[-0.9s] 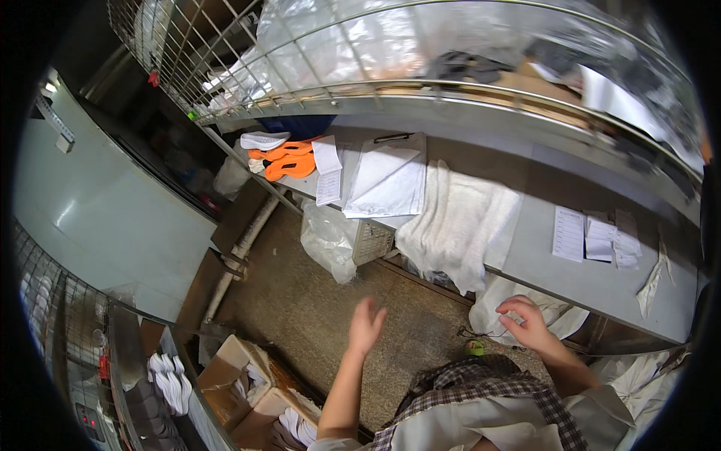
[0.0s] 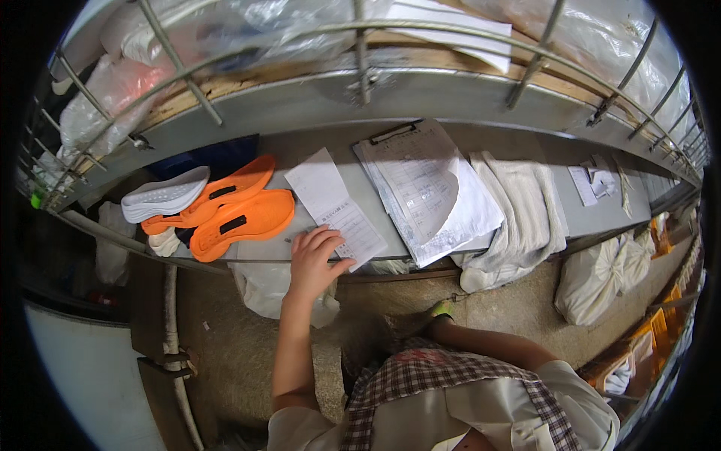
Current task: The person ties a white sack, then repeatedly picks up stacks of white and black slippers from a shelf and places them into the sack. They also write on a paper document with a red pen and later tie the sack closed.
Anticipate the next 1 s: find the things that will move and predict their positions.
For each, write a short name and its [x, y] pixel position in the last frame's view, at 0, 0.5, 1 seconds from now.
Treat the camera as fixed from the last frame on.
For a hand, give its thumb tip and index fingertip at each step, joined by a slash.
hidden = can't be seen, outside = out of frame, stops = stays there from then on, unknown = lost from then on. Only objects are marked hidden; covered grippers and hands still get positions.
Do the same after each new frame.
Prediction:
left hand: [349, 261]/[339, 243] [372, 249]/[358, 229] [464, 247]/[457, 209]
right hand: [431, 338]/[428, 333] [429, 332]/[430, 327] [520, 206]/[522, 205]

